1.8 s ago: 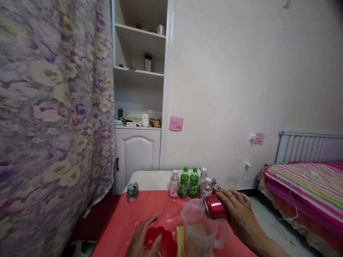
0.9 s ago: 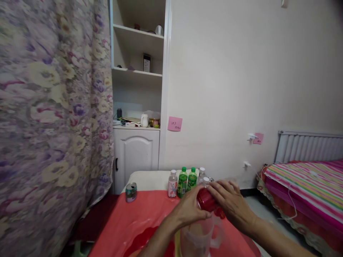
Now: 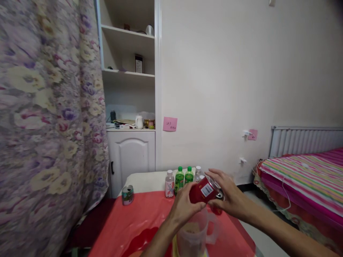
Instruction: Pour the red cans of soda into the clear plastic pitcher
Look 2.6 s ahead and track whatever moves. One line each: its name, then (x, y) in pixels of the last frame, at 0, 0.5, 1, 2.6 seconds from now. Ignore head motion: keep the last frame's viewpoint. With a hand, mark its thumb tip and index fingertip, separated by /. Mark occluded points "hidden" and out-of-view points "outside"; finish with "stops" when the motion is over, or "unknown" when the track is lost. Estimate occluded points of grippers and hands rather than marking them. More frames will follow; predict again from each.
red soda can: (204, 191) (202, 196) (203, 197) (210, 196)
left hand: (204, 206)/(200, 185) (200, 212)/(195, 188) (183, 230)/(180, 210) (182, 231)/(179, 211)
right hand: (210, 200)/(205, 175) (204, 197)/(202, 179) (207, 202)/(204, 182) (222, 192)/(215, 190)

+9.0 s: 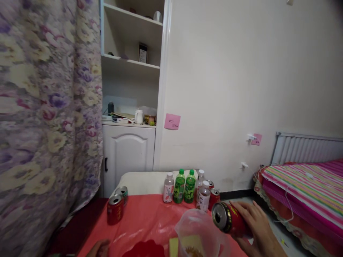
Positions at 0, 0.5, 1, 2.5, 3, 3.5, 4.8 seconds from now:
red soda can: (230, 219) (224, 221) (224, 215) (221, 198) (214, 201) (207, 208) (205, 220)
right hand: (235, 231)/(231, 205) (238, 225)/(224, 205) (239, 214)/(223, 200) (237, 192)/(218, 185) (226, 195)/(208, 187) (219, 200)/(199, 195) (209, 218)/(195, 207)

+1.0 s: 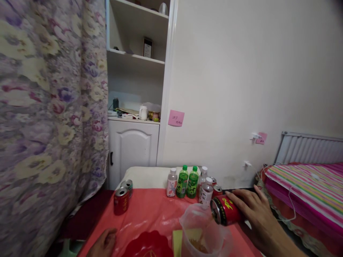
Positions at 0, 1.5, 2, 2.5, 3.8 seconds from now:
red soda can: (228, 210) (225, 194) (218, 196) (211, 202) (210, 214)
right hand: (243, 210)/(228, 195) (242, 188)/(223, 181) (230, 190)/(213, 183) (223, 195)/(203, 189) (213, 212)/(200, 201)

